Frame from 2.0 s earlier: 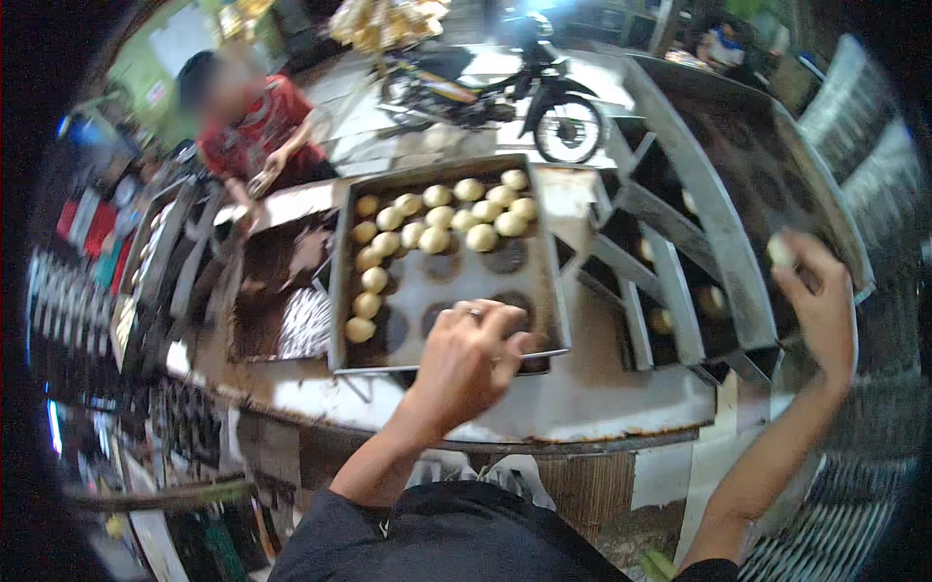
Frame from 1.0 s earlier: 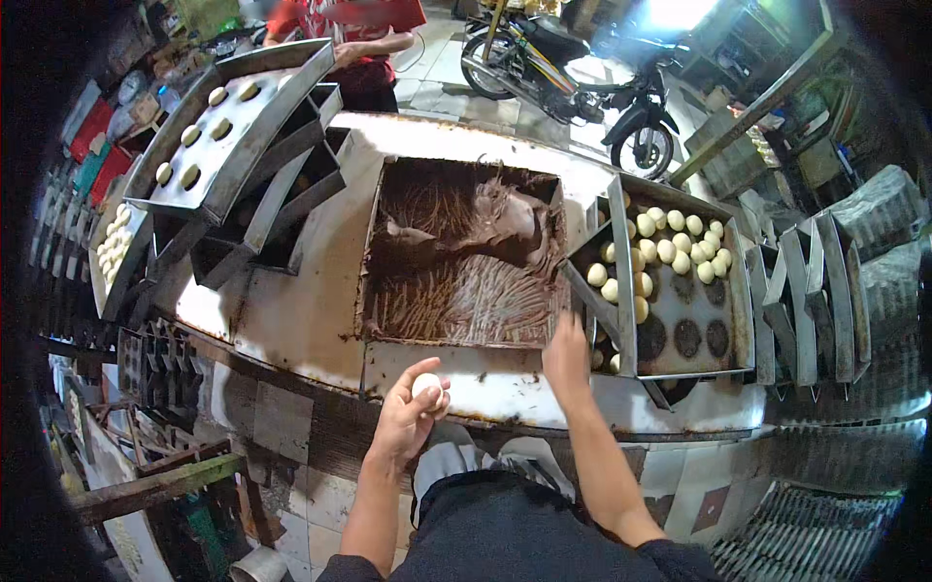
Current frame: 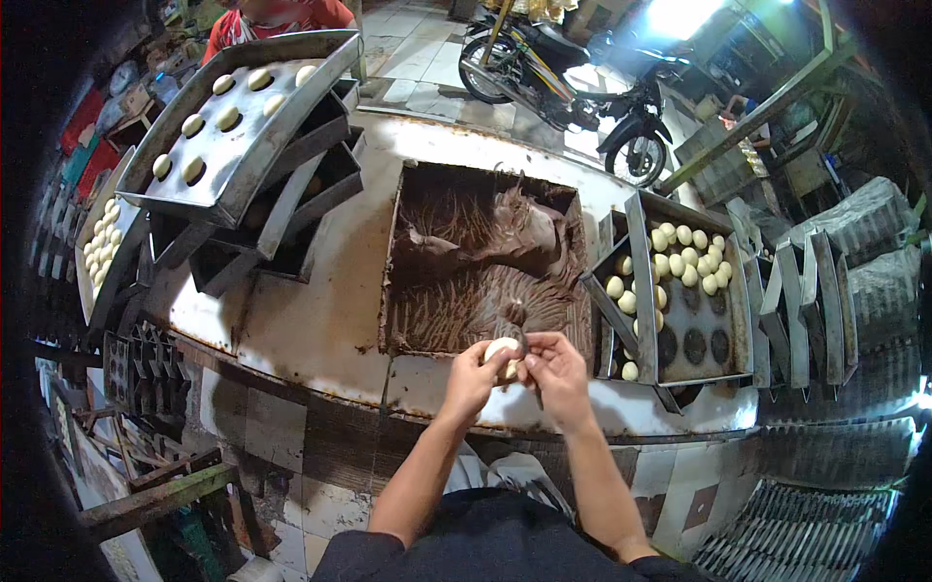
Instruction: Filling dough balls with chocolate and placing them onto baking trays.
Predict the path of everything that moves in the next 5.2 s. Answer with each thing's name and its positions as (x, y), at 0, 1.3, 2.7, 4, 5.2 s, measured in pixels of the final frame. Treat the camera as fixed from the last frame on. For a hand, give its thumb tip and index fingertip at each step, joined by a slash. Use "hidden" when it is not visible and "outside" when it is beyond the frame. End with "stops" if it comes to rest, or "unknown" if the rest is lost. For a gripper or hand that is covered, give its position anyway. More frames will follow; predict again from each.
metal spoon: (517, 329) (570, 364) (570, 364) (570, 364) (427, 306)
pale dough ball: (501, 356) (720, 538) (782, 430) hidden hidden
pale dough ball: (657, 320) (657, 320) (657, 320) (577, 442) (439, 382)
left hand: (511, 350)/(509, 348) (711, 537)/(710, 520) (781, 429)/(789, 417) (591, 447)/(590, 443) (443, 383)/(442, 372)
right hand: (527, 353)/(526, 340) (704, 529)/(711, 518) (779, 428)/(771, 413) (605, 458)/(596, 441) (452, 314)/(444, 305)

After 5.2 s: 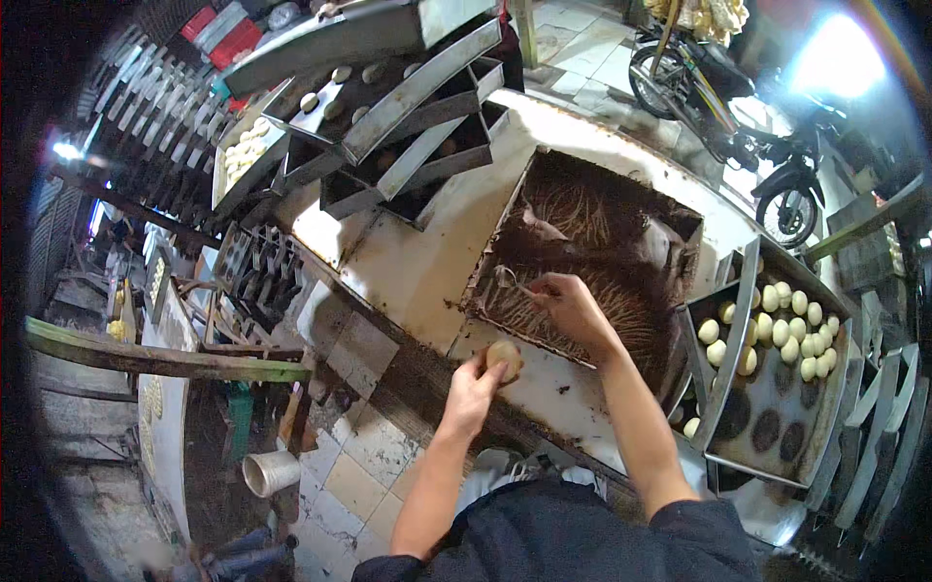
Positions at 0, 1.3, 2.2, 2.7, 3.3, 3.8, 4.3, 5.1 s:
metal spoon: (520, 287) (654, 423) (654, 423) (654, 423) hidden hidden (647, 394) (556, 262)
pale dough ball: (502, 359) (708, 558) (748, 502) (796, 543) hidden hidden hidden hidden
pale dough ball: (746, 361) (746, 361) (746, 361) (746, 361) (746, 361) (706, 394) (496, 501) (473, 364)
left hand: (502, 359)/(508, 351) (716, 564)/(712, 553) (766, 505)/(755, 505) (817, 552)/(824, 541) (785, 418)/(787, 400) (705, 409)/(702, 391) (491, 499)/(495, 486) (480, 367)/(476, 348)
right hand: (540, 302)/(536, 291) (707, 571)/(718, 563) (759, 505)/(764, 498) (811, 543)/(814, 523) unknown

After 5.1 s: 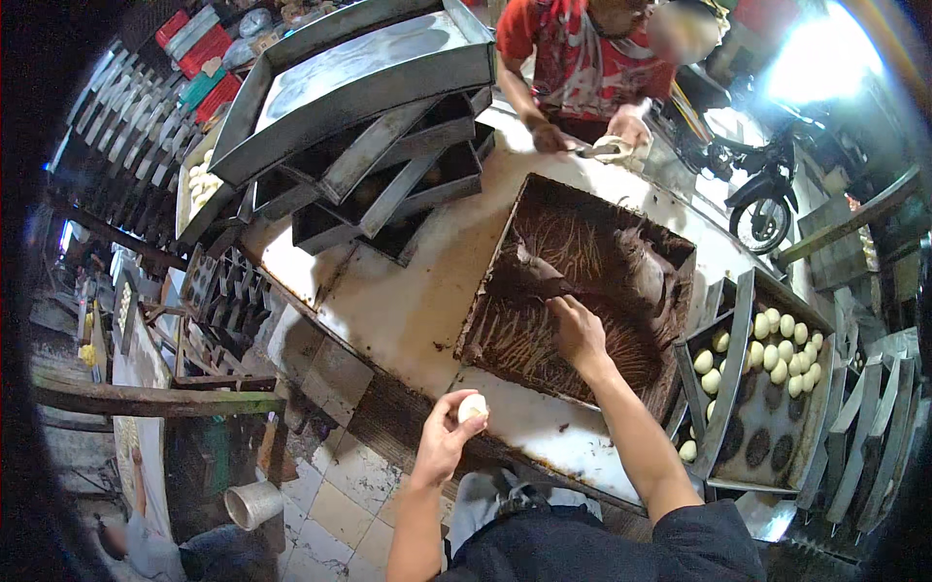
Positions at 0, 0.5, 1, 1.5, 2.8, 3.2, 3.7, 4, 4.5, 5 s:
metal spoon: (550, 298) (598, 396) (635, 458) (635, 458) (635, 458) (635, 458) (635, 458) (635, 458) (635, 458) (566, 344)
pale dough ball: (472, 410) (581, 385) (581, 524) outside (777, 534) hidden (896, 446) stops
pale dough ball: (808, 381) (808, 381) (808, 381) (808, 381) (808, 381) (808, 381) (798, 372) (796, 447) (566, 562) (460, 503)
left hand: (481, 415)/(473, 393) (562, 369)/(584, 376) (581, 551)/(594, 511) outside (785, 546)/(777, 541) (841, 553)/(863, 511) (784, 377)/(790, 354) (792, 444)/(783, 426) (561, 542)/(572, 534) (455, 490)/(461, 476)
right hand: (563, 324)/(556, 305) (604, 406)/(606, 405) (596, 541)/(606, 506) outside (781, 535)/(796, 515) unknown

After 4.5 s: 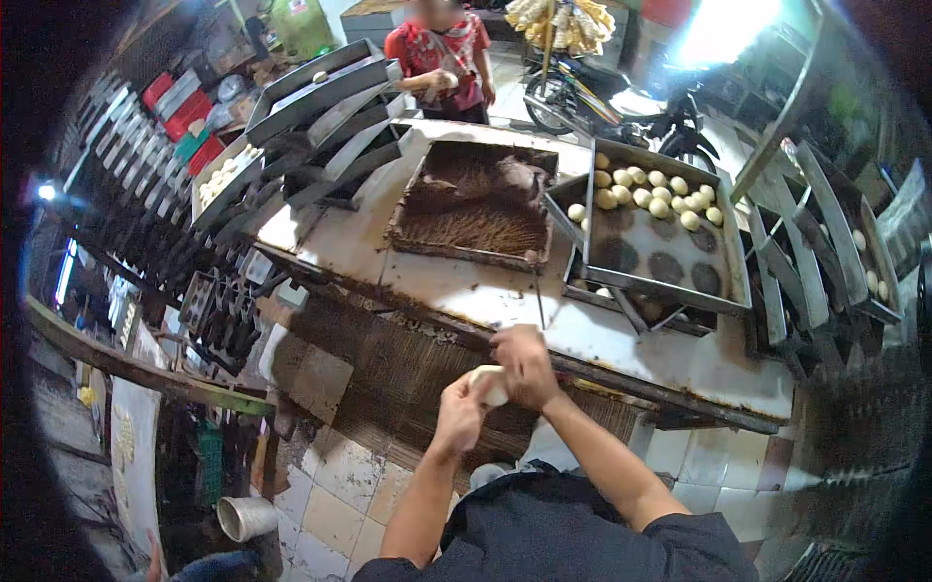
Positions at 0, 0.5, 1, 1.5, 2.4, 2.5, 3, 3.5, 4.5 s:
metal spoon: (537, 288) (467, 222) (454, 208) (469, 242) (545, 297) stops
pale dough ball: (489, 384) (385, 326) (385, 267) (463, 242) (549, 421) (618, 412) (774, 390) (720, 330) (857, 223)
left hand: (484, 370)/(498, 369) (385, 328)/(393, 324) (393, 279)/(393, 274) (447, 243)/(467, 246) (547, 392)/(547, 379) (617, 403)/(606, 388) (759, 389)/(758, 374) (714, 316)/(710, 337) (692, 238)/(663, 210)
right hand: (511, 340)/(511, 332) (484, 235)/(481, 224) (458, 224)/(453, 215) (480, 251)/(481, 251) (570, 426)/(569, 402) (624, 411)/(625, 394) (754, 393)/(755, 377) (715, 334)/(714, 327) (856, 253)/(852, 231)

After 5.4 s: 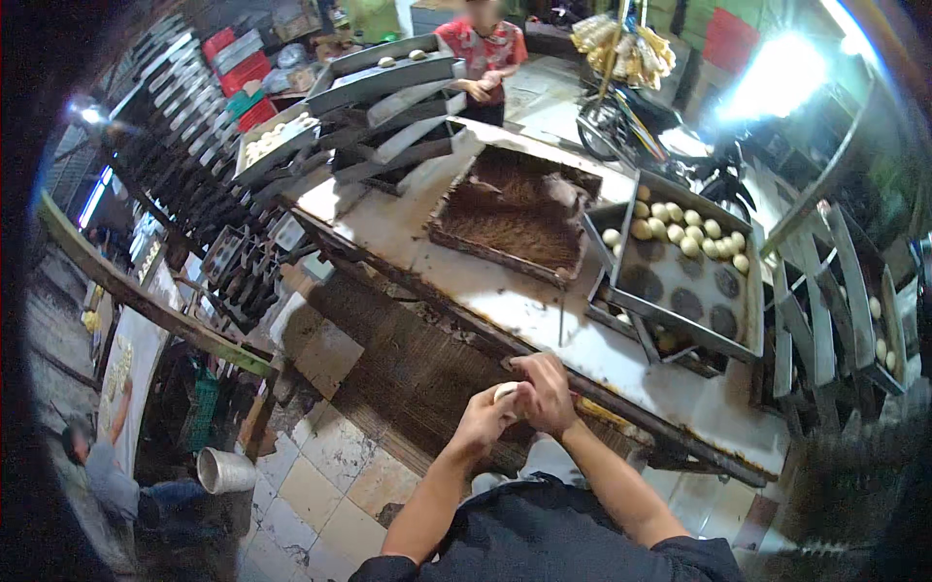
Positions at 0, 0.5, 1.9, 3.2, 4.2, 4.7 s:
metal spoon: (562, 306) (542, 246) (568, 281) (564, 298) stops
pale dough ball: (507, 394) (423, 340) (500, 254) (767, 438) (862, 340) (892, 305)
left hand: (517, 388)/(528, 385) (422, 331)/(431, 331) (486, 246)/(502, 245) (770, 437)/(769, 434) (843, 326)/(853, 276) (699, 255)/(699, 241)
right hand: (527, 369)/(529, 350) (541, 259)/(545, 251) (569, 294)/(571, 292) (770, 447)/(770, 443) (874, 328)/(871, 312) (906, 315)/(908, 306)

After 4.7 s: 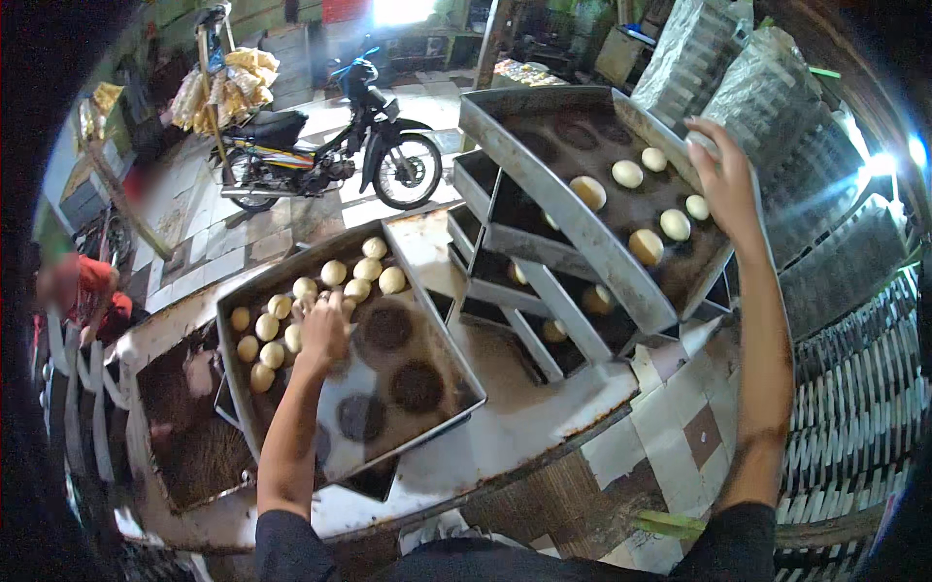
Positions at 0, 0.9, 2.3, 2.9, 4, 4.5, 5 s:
metal spoon: (285, 482) (285, 482) (230, 507) (288, 488) (288, 488) (288, 488) hidden
pale dough ball: (339, 304) outside (206, 509) outside (581, 570) (618, 489) (614, 164)
left hand: (350, 313)/(341, 295) outside/(346, 573) (195, 511)/(206, 498) outside/(243, 578) (570, 576)/(566, 566) (621, 492)/(611, 486) (442, 368)/(438, 330)
right hand: (689, 156)/(686, 139) (341, 556)/(336, 544) (244, 511)/(246, 508) outside (586, 572)/(582, 568) (609, 492)/(599, 462) (637, 170)/(621, 143)

